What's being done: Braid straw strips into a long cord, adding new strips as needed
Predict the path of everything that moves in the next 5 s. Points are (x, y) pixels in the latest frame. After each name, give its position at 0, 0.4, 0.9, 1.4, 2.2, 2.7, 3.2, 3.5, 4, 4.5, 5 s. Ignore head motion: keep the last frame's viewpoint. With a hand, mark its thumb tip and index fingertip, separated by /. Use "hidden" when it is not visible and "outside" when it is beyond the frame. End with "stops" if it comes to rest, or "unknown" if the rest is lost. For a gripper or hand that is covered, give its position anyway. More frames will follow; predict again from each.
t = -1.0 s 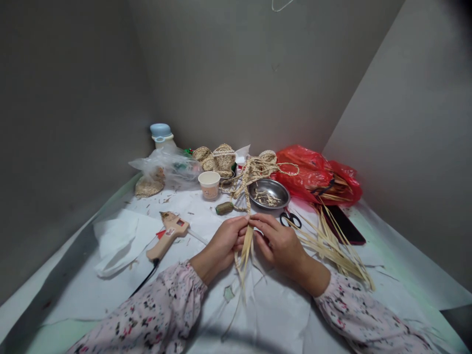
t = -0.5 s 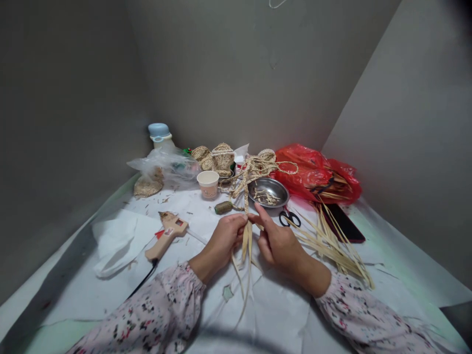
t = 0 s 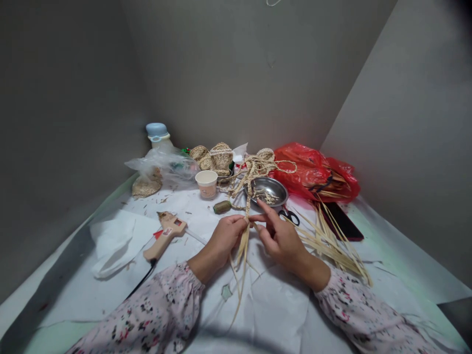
braided straw cord: (248, 205) (256, 206) (261, 207) (261, 207) (263, 208) (263, 207) (257, 208) (257, 208) (245, 208) stops
left hand: (252, 224)/(248, 230) (257, 227)/(255, 235) (256, 227)/(256, 239) (253, 223)/(251, 236) (262, 242)/(262, 249) (254, 222)/(257, 226) (261, 225)/(260, 239) (256, 224)/(255, 236) (251, 222)/(246, 232) (252, 217)/(247, 229) (253, 217)/(250, 228)
right hand: (263, 229)/(259, 201) (257, 223)/(249, 225) (259, 224)/(258, 229) (260, 222)/(259, 228) (260, 217)/(261, 226) (261, 218)/(261, 224) (258, 224)/(258, 229) (260, 222)/(258, 228) (255, 232)/(248, 231) (252, 238)/(243, 235) (255, 232)/(248, 232)

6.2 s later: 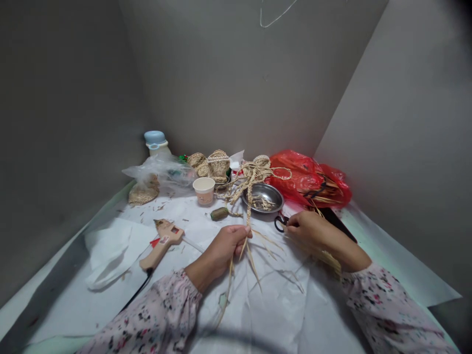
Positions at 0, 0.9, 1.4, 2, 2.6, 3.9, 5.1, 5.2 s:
straw strip: (313, 246) (282, 233) (282, 234) (280, 276) (263, 278) (235, 289) hidden hidden
right hand: (288, 227)/(287, 232) (271, 223)/(262, 217) (272, 223)/(263, 220) (261, 245)/(245, 241) (258, 247)/(242, 244) (256, 233)/(251, 237) (257, 234)/(257, 238) (257, 233)/(257, 237)

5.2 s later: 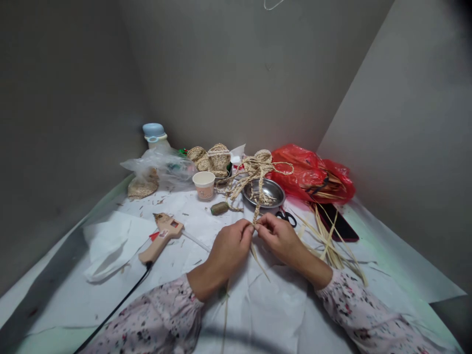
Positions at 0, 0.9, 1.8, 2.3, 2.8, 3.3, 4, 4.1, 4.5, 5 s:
braided straw cord: (257, 208) (258, 208) (256, 208) (257, 209) (253, 209) (245, 208) (268, 205) (265, 205) (256, 208) (252, 207)
left hand: (251, 228)/(253, 237) (257, 240)/(257, 244) (253, 225)/(259, 236) (258, 227)/(256, 242) (248, 229)/(249, 239) (249, 222)/(240, 232) (261, 232)/(259, 245) (265, 238)/(262, 252) (258, 227)/(257, 239) (254, 226)/(251, 235)
right hand: (258, 228)/(258, 231) (259, 222)/(257, 226) (257, 224)/(259, 230) (257, 226)/(256, 230) (258, 224)/(258, 234) (252, 237)/(251, 241) (263, 214)/(264, 224) (260, 216)/(264, 229) (272, 209)/(268, 212) (274, 223)/(272, 226)

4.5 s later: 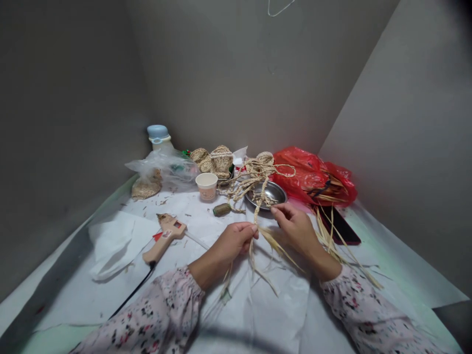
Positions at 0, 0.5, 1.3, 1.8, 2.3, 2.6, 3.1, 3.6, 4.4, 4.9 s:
braided straw cord: (257, 208) (253, 208) (250, 207) (248, 207) (252, 208) (254, 208) (253, 209) (253, 209) (245, 207) (250, 207)
straw strip: hidden (295, 238) (281, 219) (252, 272) (256, 287) (257, 288) (256, 288) (275, 287) (285, 289) (253, 288)
left hand: (260, 228)/(258, 240) (255, 226)/(253, 236) (254, 223)/(251, 233) (253, 222)/(248, 234) (256, 224)/(252, 235) (259, 227)/(252, 237) (259, 225)/(253, 237) (259, 225)/(252, 238) (254, 220)/(258, 230) (258, 227)/(252, 236)
right hand: (273, 211)/(270, 213) (276, 224)/(273, 227) (293, 218)/(289, 214) (255, 284)/(243, 269) (261, 222)/(258, 215) (257, 225)/(253, 221) (259, 229)/(256, 228) (260, 229)/(259, 226) (261, 233)/(259, 208) (265, 223)/(259, 216)

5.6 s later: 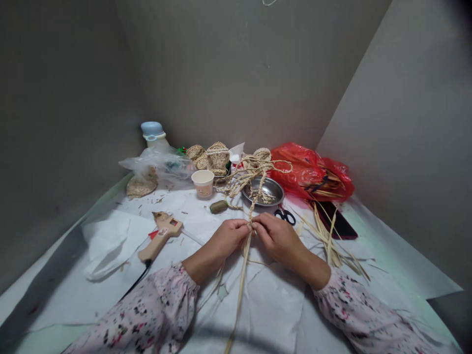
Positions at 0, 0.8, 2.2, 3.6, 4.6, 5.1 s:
braided straw cord: (252, 206) (253, 205) (250, 202) (250, 203) (242, 204) (242, 205)
left hand: (257, 227)/(254, 237) (254, 228)/(252, 238) (242, 222)/(242, 228) (243, 217)/(248, 216) (243, 221)/(243, 232) (244, 220)/(236, 230)
right hand: (257, 225)/(252, 228) (251, 227)/(247, 231) (249, 218)/(246, 220) (252, 216)/(251, 221) (250, 220)/(247, 226) (244, 235)/(240, 235)

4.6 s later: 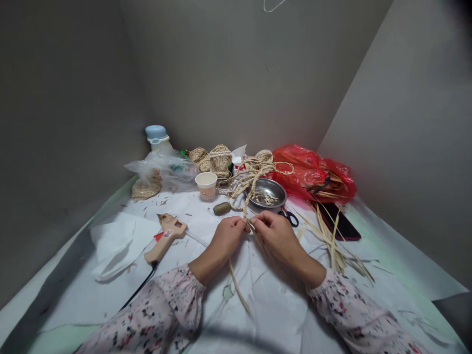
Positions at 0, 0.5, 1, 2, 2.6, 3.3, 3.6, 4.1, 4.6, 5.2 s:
braided straw cord: (246, 206) (246, 206) (253, 205) (249, 205) (251, 205) (252, 204) (251, 204) (255, 202) (248, 203) (246, 203)
left hand: (247, 222)/(247, 233) (248, 221)/(241, 231) (254, 218)/(253, 231) (256, 226)/(257, 235) (250, 225)/(250, 237) (255, 229)/(254, 246) (256, 234)/(258, 249) (254, 228)/(255, 244) (254, 220)/(252, 233) (249, 221)/(249, 231)
right hand: (254, 221)/(251, 227) (248, 236)/(244, 236) (265, 207)/(262, 217) (251, 225)/(248, 231) (255, 223)/(252, 229) (255, 217)/(252, 223) (252, 217)/(252, 222) (255, 214)/(255, 218) (252, 220)/(251, 224) (256, 217)/(252, 221)

